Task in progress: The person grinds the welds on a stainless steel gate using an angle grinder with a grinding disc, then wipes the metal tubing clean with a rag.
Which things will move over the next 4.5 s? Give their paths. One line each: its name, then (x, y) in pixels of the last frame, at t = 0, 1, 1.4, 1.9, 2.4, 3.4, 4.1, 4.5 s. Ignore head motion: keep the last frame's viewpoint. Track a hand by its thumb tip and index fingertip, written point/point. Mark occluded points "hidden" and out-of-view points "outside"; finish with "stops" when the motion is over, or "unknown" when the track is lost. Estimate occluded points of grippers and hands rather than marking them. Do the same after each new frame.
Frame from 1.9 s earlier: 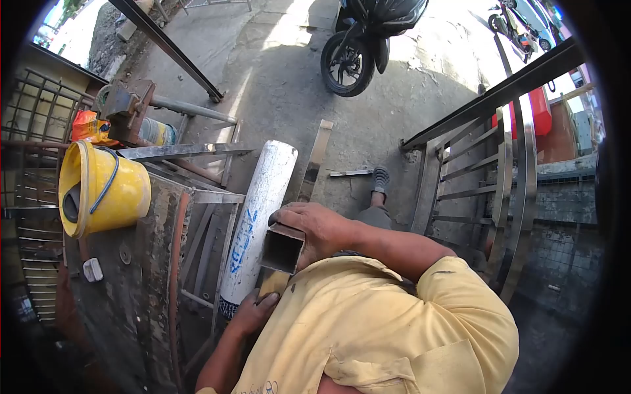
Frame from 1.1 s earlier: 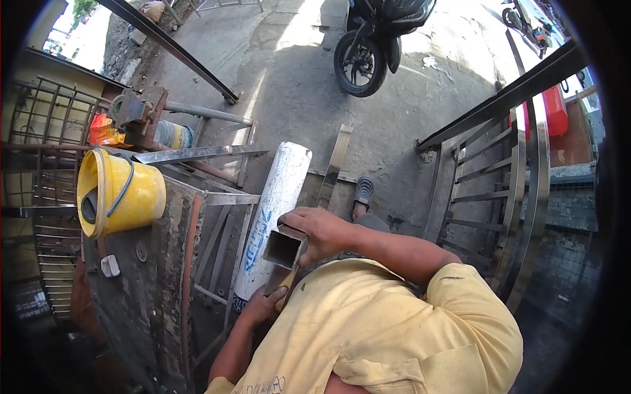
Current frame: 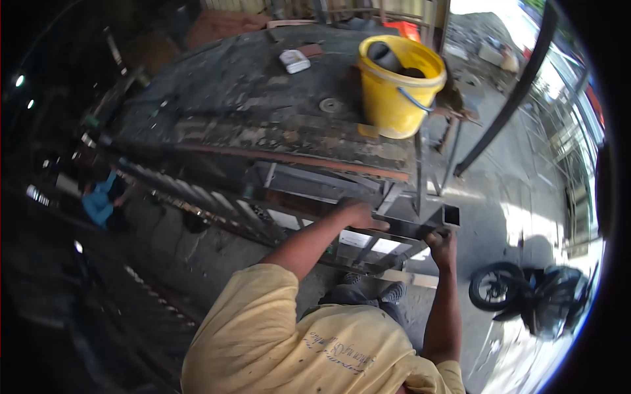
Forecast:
stainless steel railing panel with square end post: (271, 215) (203, 239) (201, 229) (192, 202) (237, 189) (297, 199) (338, 234) (338, 234)
left hand: (385, 229)/(364, 215) (389, 248)/(373, 241) (390, 232)/(377, 224) (396, 201)/(385, 190) (389, 200)/(386, 173) (394, 202)/(394, 175) (383, 288)/(376, 276) (458, 289)/(455, 282)
right hand: (427, 236)/(433, 236) (428, 266)/(433, 266) (430, 246)/(436, 243) (433, 207)/(442, 190) (433, 186)/(440, 182) (406, 362)/(403, 364) (427, 391)/(422, 392) (439, 390)/(433, 393)

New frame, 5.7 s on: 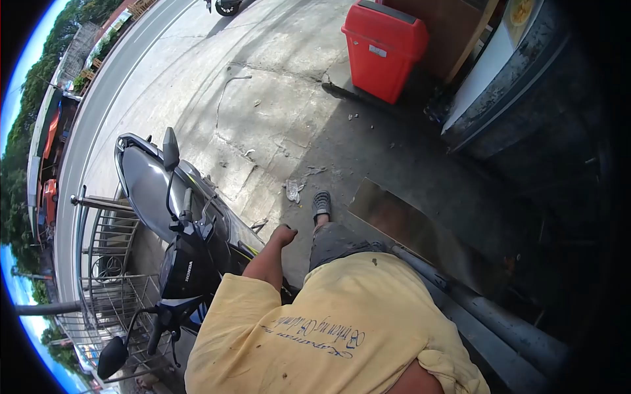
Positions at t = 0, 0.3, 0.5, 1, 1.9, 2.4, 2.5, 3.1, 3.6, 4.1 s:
left hand: (297, 232)/(289, 232) (292, 165)/(287, 165) (294, 142)/(289, 142) (332, 130)/(329, 127) (298, 90)/(291, 89) (403, 64)/(405, 63) (438, 69)/(443, 71) (509, 120)/(506, 130) (539, 182)/(535, 180) (536, 204)/(533, 205)
right hand: (455, 285)/(457, 288) (434, 303)/(433, 310) (431, 298)/(429, 304) (394, 278)/(389, 280) (420, 125)/(422, 137) (439, 144)/(438, 154) (452, 131)/(450, 139) (486, 144)/(484, 149) (525, 185)/(521, 188) (521, 226)/(517, 229)

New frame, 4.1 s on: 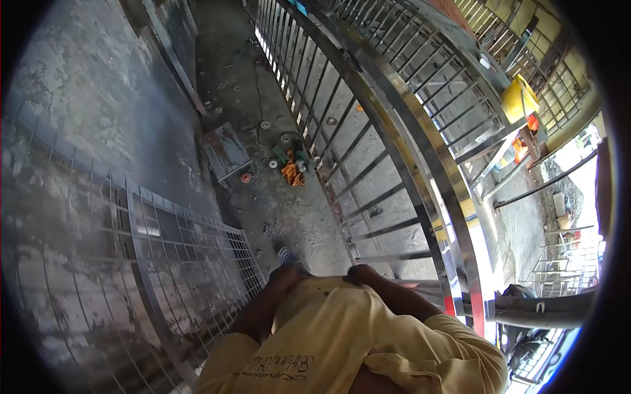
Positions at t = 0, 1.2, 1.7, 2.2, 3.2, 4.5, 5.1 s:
left hand: (299, 274)/(296, 269) (228, 155)/(223, 160) (241, 98)/(235, 102) (216, 146)/(215, 143) (331, 58)/(334, 47) (354, 49)/(368, 40) (365, 40)/(368, 40)
right hand: (346, 278)/(351, 278) (325, 138)/(331, 144) (336, 193)/(333, 202) (348, 165)/(348, 175) (369, 74)/(373, 76) (361, 42)/(374, 52) (443, 137)/(452, 157)

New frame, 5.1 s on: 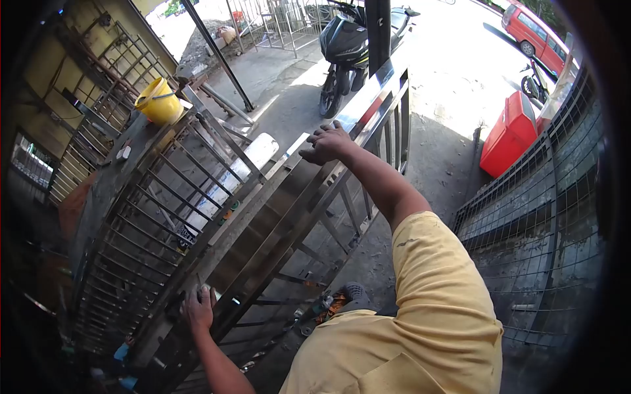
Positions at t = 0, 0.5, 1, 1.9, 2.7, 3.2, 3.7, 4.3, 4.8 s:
left hand: (205, 288)/(196, 286) (203, 286)/(199, 289) (201, 289)/(197, 292) (179, 367)/(155, 366) (237, 357)/(211, 345) outside (320, 389)/(319, 388) outside outside
right hand: (305, 154)/(314, 141) (317, 132)/(325, 122) (243, 235)/(247, 212) (229, 249)/(223, 240) (206, 269)/(218, 252) (260, 312)/(246, 297) (352, 321)/(368, 320) (375, 316)/(378, 314) (391, 343)/(392, 339)

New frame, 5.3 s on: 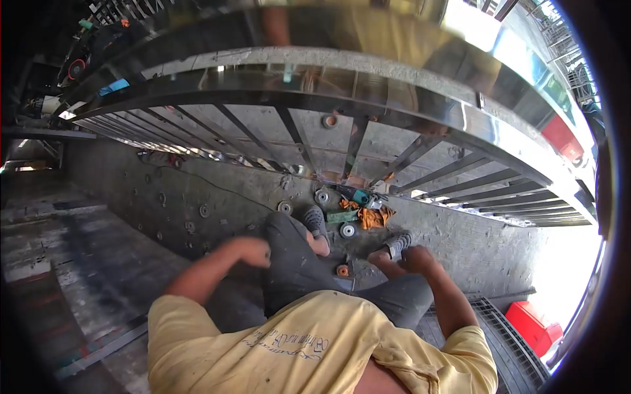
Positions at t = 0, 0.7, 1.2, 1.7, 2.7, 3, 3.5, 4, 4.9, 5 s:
teal angle grinder: (358, 196) (358, 196) (358, 196) (362, 197) (391, 219) (385, 222) (390, 238) (407, 237) (416, 219) (416, 217)
left hand: (268, 266)/(262, 262) (335, 212)/(333, 206) (333, 211)/(328, 207) (352, 206)/(358, 192) (385, 236)/(383, 224) (388, 243)/(385, 231) (391, 270)/(387, 245) (375, 244)/(380, 226) (371, 169)/(354, 161) (365, 160)/(346, 157)
right hand: (400, 264)/(404, 260) (384, 225)/(390, 220) (377, 233)/(384, 220) (371, 257)/(373, 250) (397, 240)/(406, 240) (387, 236)/(406, 226) (394, 242)/(410, 225) (409, 226)/(426, 230) (409, 204)/(432, 204) (408, 200)/(431, 202)

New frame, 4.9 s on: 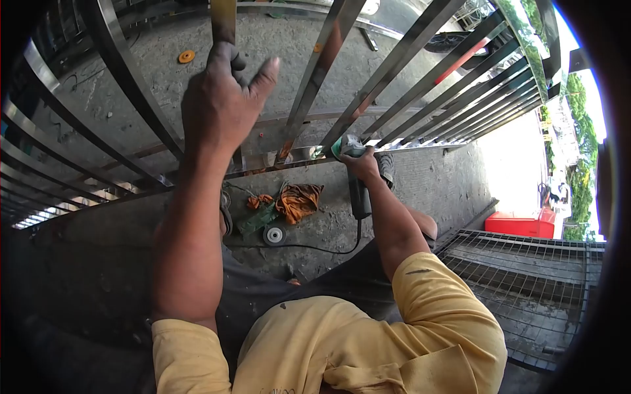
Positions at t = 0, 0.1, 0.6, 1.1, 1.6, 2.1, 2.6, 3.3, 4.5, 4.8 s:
teal angle grinder: (357, 177) (355, 175) (364, 184) (365, 185) (366, 184) (370, 172) (362, 150) (364, 152) (389, 174) (384, 177)
left hand: (275, 62)/(236, 69) (259, 47)/(218, 68) (249, 51)/(235, 72) (250, 53)/(236, 74) (249, 53)/(239, 68) (245, 53)/(243, 62) (243, 53)/(240, 59) (240, 52)/(242, 58) (236, 53)/(240, 63) (234, 55)/(236, 65)
right hand: (342, 158)/(371, 147) (339, 153)/(369, 146) (347, 163)/(376, 154) (347, 165)/(378, 155) (349, 164)/(376, 158) (350, 171)/(371, 151) (341, 161)/(361, 144) (341, 162)/(364, 146) (358, 155)/(348, 163) (359, 157)/(348, 165)

